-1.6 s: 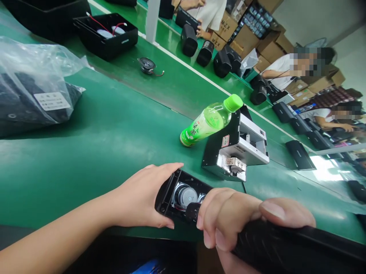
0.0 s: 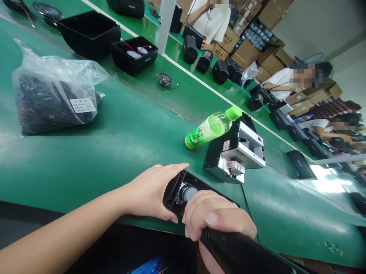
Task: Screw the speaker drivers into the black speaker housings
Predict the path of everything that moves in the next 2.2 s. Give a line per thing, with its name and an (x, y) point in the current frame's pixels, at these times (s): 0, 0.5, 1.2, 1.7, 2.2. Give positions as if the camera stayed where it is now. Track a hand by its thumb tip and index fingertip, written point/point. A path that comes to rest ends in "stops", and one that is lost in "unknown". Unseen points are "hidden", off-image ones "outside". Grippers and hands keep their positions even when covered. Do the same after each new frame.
black electric screwdriver: (237, 251) (225, 234) outside (274, 182) (267, 183)
black speaker housing with two drivers: (199, 201) (200, 200) (199, 202) (176, 137) (146, 56)
left hand: (173, 220)/(188, 165) (174, 221)/(186, 165) (165, 218)/(199, 176) unknown
right hand: (224, 242)/(210, 221) (202, 229)/(188, 229) outside/(345, 177) (299, 182)/(258, 164) (287, 180)/(256, 165)

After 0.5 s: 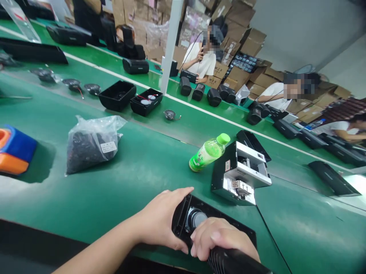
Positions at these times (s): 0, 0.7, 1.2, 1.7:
black electric screwdriver: (232, 260) outside (285, 201) (280, 204)
black speaker housing with two drivers: (212, 227) (211, 229) (180, 163) (153, 107)
left hand: (186, 253)/(193, 188) (177, 250)/(207, 200) unknown
right hand: (208, 255)/(196, 256) outside/(341, 192) (309, 200)/(265, 182) (298, 198)/(264, 184)

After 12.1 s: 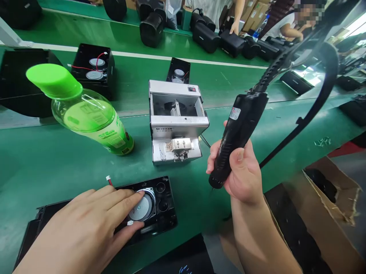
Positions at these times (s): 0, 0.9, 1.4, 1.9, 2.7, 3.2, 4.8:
black electric screwdriver: (236, 137) hidden hidden (291, 68) hidden (274, 146) hidden
black speaker housing with two drivers: hidden hidden (148, 211) (150, 212) (141, 211) (140, 213) (146, 205)

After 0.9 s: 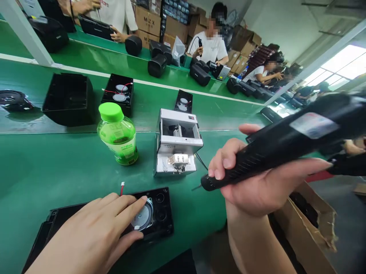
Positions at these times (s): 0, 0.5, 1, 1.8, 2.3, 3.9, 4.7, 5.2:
black electric screwdriver: (274, 148) (238, 124) (242, 125) (257, 170) (237, 161) (274, 169) (262, 226) (241, 222)
black speaker housing with two drivers: hidden (145, 221) (150, 219) (139, 220) (137, 223) (142, 215) stops
right hand: (331, 147)/(240, 129) (269, 129)/(208, 116) (270, 124)/(213, 111) (319, 194)/(219, 154) (265, 180)/(207, 154) unknown

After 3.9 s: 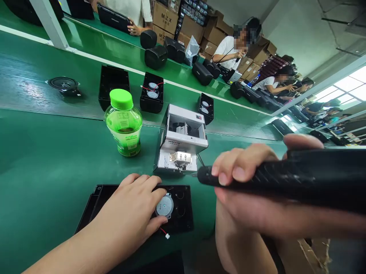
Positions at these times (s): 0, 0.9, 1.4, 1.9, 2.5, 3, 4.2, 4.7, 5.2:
black electric screwdriver: (292, 177) (271, 236) (245, 229) (223, 254) (227, 265) (275, 214) (195, 169) (182, 171) (197, 178)
left hand: (154, 214)/(162, 200) (151, 214)/(163, 201) (153, 216)/(164, 200) (155, 215)/(163, 202) (158, 216)/(163, 201) (159, 215)/(164, 205) (151, 239)/(159, 227) (150, 247)/(165, 224) (153, 245)/(164, 223)

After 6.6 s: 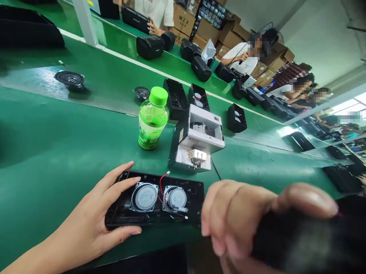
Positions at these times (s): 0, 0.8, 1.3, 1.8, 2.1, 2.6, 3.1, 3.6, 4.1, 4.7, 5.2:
black electric screwdriver: (292, 240) (207, 245) (194, 270) (263, 241) (317, 147) (288, 129) (286, 132) (276, 139) (274, 164) (253, 153) (240, 151)
left hand: (137, 216)/(137, 181) (142, 224)/(139, 180) (141, 224)/(140, 179) (128, 215)/(138, 184) (130, 202)/(143, 185) (130, 202)/(144, 188) (135, 201)/(148, 189) (130, 203)/(145, 189) (132, 204)/(149, 189) (136, 205)/(153, 188) (139, 204)/(151, 191)
right hand: (321, 224)/(285, 191) (188, 240)/(172, 242) (180, 250)/(156, 265) (276, 256)/(212, 201) unknown

